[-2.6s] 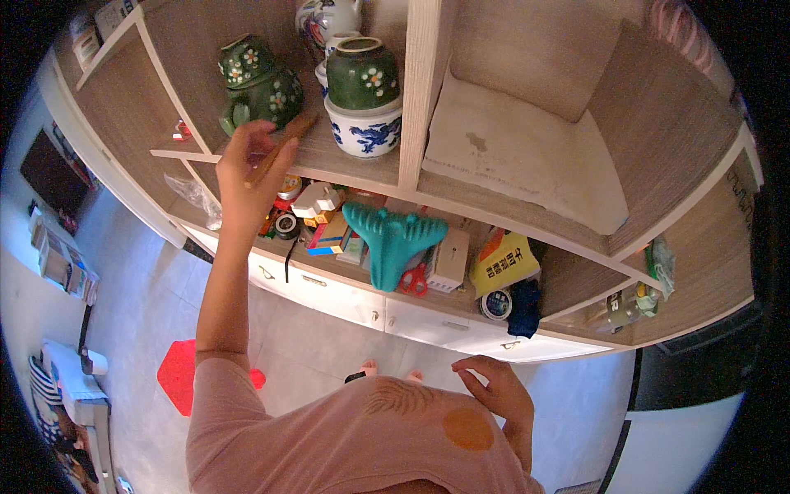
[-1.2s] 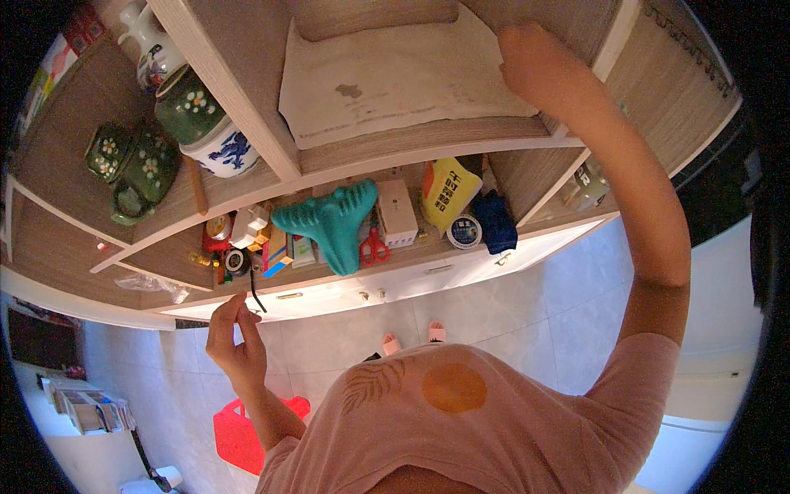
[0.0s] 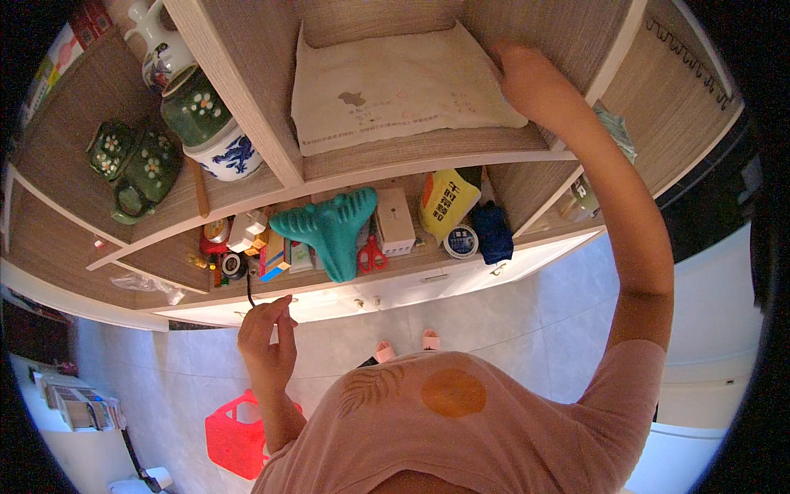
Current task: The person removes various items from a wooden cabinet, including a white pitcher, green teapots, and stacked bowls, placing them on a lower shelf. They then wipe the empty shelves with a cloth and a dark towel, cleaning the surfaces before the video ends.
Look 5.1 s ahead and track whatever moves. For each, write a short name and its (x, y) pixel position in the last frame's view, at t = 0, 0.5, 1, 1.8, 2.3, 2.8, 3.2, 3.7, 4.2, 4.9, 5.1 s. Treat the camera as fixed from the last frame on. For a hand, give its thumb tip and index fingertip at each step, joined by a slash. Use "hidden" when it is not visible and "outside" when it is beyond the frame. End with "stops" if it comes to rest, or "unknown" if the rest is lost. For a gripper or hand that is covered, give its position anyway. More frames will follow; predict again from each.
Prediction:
printed paper sheet: (397, 86) (398, 87) (404, 91) (442, 112) (446, 145) (486, 157) (440, 103) (420, 122) (402, 197) (483, 369) (502, 374)
left hand: (282, 312)/(285, 299) (282, 316)/(285, 303) (294, 296)/(299, 285) (321, 215)/(296, 180) (294, 194)/(342, 189) (407, 198)/(425, 186) (483, 178)/(490, 156) (450, 149)/(472, 143) (337, 285)/(374, 245) (425, 401)/(431, 373) (440, 400)/(449, 373)
right hand: (498, 67)/(493, 61) (490, 62)/(491, 63) (475, 68)/(474, 80) (575, 118)/(575, 98) (581, 162)/(577, 130) (580, 183)/(581, 141) (512, 189)/(506, 123) (469, 228)/(467, 165) (581, 260)/(570, 245) (523, 355)/(521, 338) (537, 359)/(539, 334)

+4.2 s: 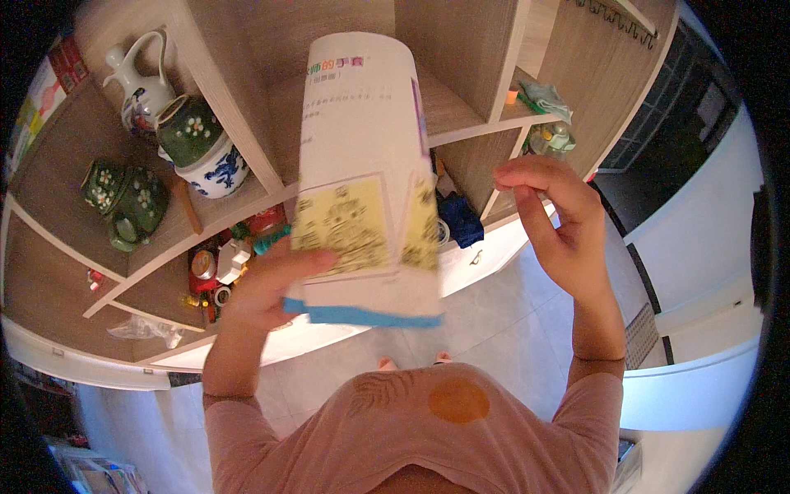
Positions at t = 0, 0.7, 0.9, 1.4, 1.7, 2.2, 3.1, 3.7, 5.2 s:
printed paper sheet: (365, 185) (488, 336) (505, 339) (491, 320) (485, 309) (486, 311) (579, 255) (526, 141) hidden
pale green cloth: (544, 99) (544, 99) (544, 99) (544, 99) (544, 99) (544, 99) (544, 99) (544, 99) (427, 80)
left hand: (324, 260)/(349, 228) (431, 375)/(430, 352) (445, 373)/(448, 350) (438, 348)/(450, 318) (435, 327)/(435, 299) (446, 316)/(441, 304) (496, 260)/(498, 266) (409, 383)/(406, 388) (339, 347)/(334, 338)
right hand: (524, 189)/(508, 177) (509, 302)/(502, 287) (525, 309)/(521, 287) (509, 279)/(515, 267) (502, 276)/(504, 264) (483, 299)/(481, 295) (598, 255)/(594, 256) (536, 136)/(532, 131) (460, 78)/(436, 70)

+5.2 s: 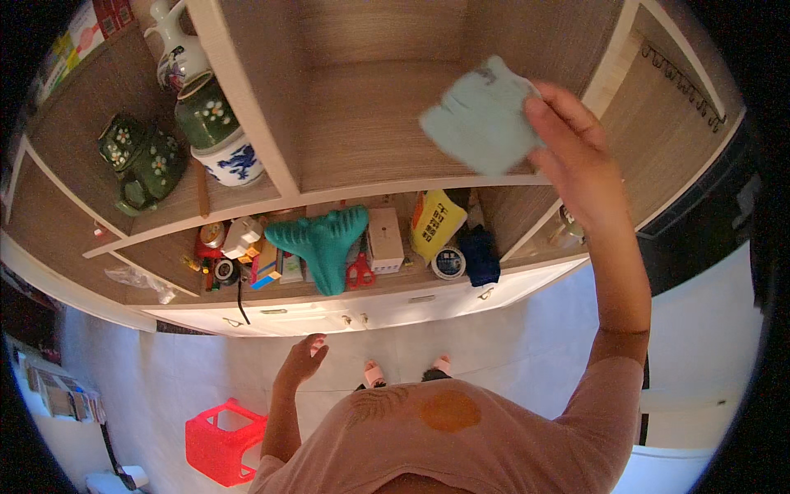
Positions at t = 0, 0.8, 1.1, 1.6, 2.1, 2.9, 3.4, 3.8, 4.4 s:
pale green cloth: (483, 119) (340, 152) (327, 186) (405, 135) (416, 122) (320, 131) (320, 71) (325, 67) (382, 64)
left hand: (326, 348)/(323, 338) (337, 354)/(337, 341) (333, 336)/(339, 322) (296, 223)/(300, 209) (323, 215)/(307, 183) (331, 208)/(311, 182) (342, 207)/(310, 186) (336, 203)/(312, 188) (330, 204)/(309, 191)
right hand: (520, 127)/(496, 108) (337, 160)/(331, 146) (324, 179)/(315, 172) (417, 145)/(409, 137) (429, 135)/(416, 128) (327, 125)/(316, 112) (326, 73)/(318, 66) (342, 72)/(331, 65) (393, 70)/(375, 63)

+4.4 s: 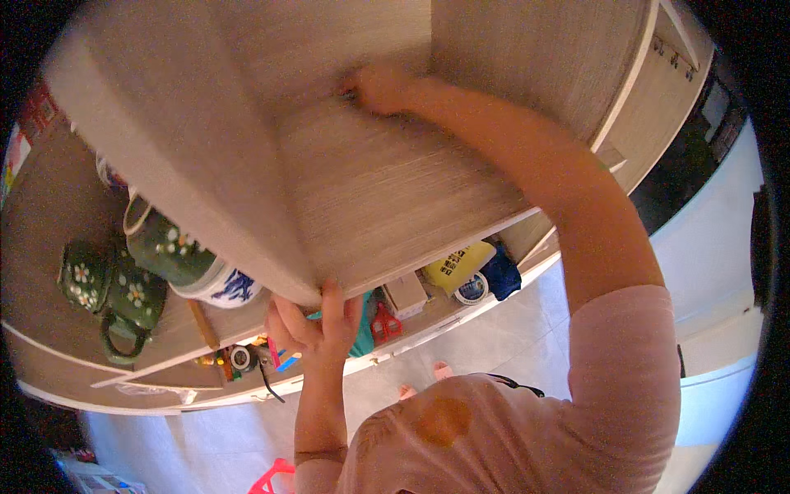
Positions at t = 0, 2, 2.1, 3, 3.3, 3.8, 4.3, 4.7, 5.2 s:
pale green cloth: (349, 91) (436, 84) (438, 83) (525, 189) (532, 188) (516, 243) (460, 173) (382, 121) (368, 148)
left hand: (350, 279)/(328, 278) (333, 278)/(338, 269) (333, 278)/(338, 270) (327, 283)/(327, 263) (326, 281)/(325, 263) (332, 278)/(326, 264) (329, 281)/(322, 268) (330, 283)/(331, 266) (327, 289)/(327, 269)
right hand: (363, 96)/(340, 93) (428, 77)/(429, 72) (429, 78)/(432, 74) (529, 209)/(538, 192) (552, 210)/(544, 187) (531, 239)/(513, 210) (467, 181)/(451, 159) (387, 136)/(387, 126) (390, 145)/(382, 133)

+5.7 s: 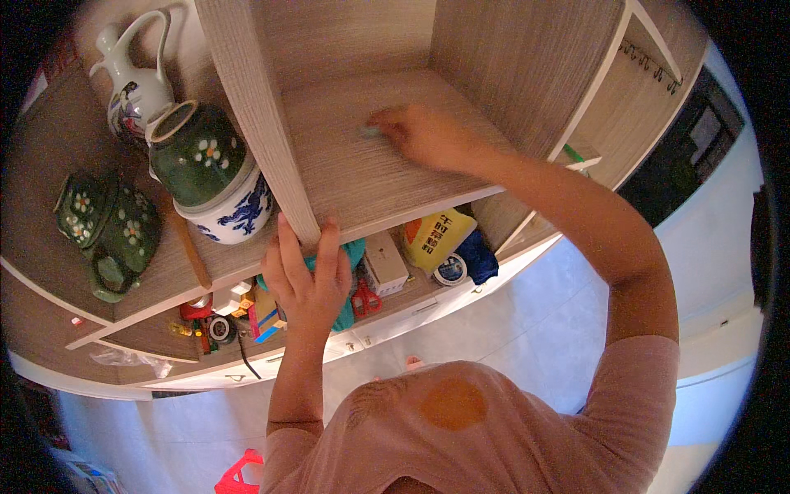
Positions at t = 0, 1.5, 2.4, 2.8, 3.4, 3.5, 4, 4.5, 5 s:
pale green cloth: (374, 128) (439, 98) (302, 198) (496, 211) (582, 286) (584, 278) (527, 269) (509, 234) (502, 231)
left hand: (325, 244)/(328, 220) (332, 244)/(337, 218) (328, 352)/(340, 355) (381, 346)/(389, 348) (586, 209)/(596, 202) (586, 183)/(595, 171) (566, 148)/(579, 133) (564, 151)/(578, 131) (575, 153)/(584, 133)
right hand: (389, 124)/(380, 117) (424, 117)/(439, 110) (343, 222)/(345, 206) (534, 231)/(522, 208) (597, 266)/(580, 265) (599, 257)/(583, 256) (538, 261)/(531, 251) (525, 225)/(515, 218) (511, 237)/(513, 221)

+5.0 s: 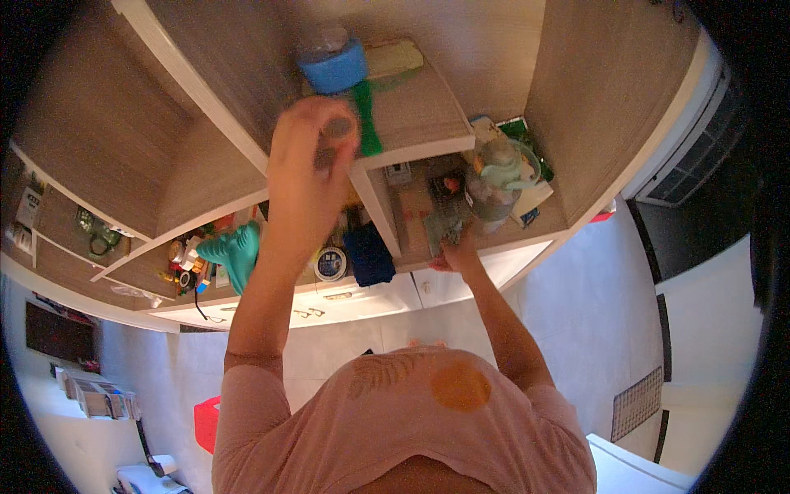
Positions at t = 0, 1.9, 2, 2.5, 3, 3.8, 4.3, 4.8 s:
pale green cloth: (444, 228) (425, 227) (425, 227) (425, 227) (425, 227) (425, 227) hidden hidden
small orange cup: (338, 128) (337, 296) (340, 301) (343, 315) (300, 303) (325, 299) (340, 296) (330, 292)
round clear plastic container: (323, 43) (459, 247) (445, 252) (376, 286) (328, 260) (369, 267) (409, 264) (431, 268)
left hand: (348, 140)/(337, 109) (324, 298)/(341, 279) (328, 302)/(343, 283) (360, 309)/(361, 293) (309, 288)/(315, 275) (342, 282)/(339, 272) (359, 298)/(342, 278) (348, 298)/(345, 282)
right hand: (441, 238)/(453, 219) (492, 241)/(446, 228) (478, 247)/(429, 232) (384, 318)/(370, 255) (431, 252)/(419, 236) (399, 253)/(380, 247) (418, 249)/(405, 226) (431, 249)/(411, 231)

